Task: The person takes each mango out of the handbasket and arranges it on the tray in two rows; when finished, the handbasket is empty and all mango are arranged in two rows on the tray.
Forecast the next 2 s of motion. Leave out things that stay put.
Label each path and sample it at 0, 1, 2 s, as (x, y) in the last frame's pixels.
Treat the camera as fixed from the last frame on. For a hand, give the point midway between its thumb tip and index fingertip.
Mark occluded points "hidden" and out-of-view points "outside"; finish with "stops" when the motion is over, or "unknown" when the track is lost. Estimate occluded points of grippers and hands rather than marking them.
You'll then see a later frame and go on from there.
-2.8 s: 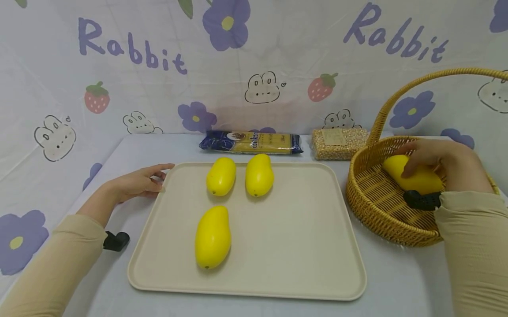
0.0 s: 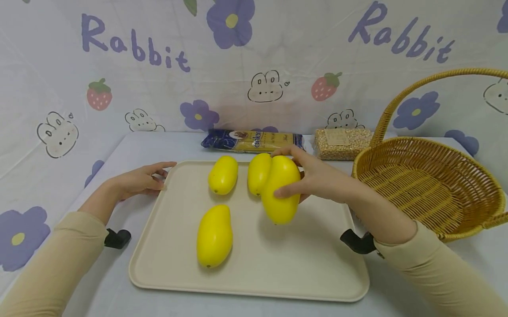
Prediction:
yellow mango: (281, 189) (266, 221) hidden
right hand: (276, 173) (262, 199) unknown

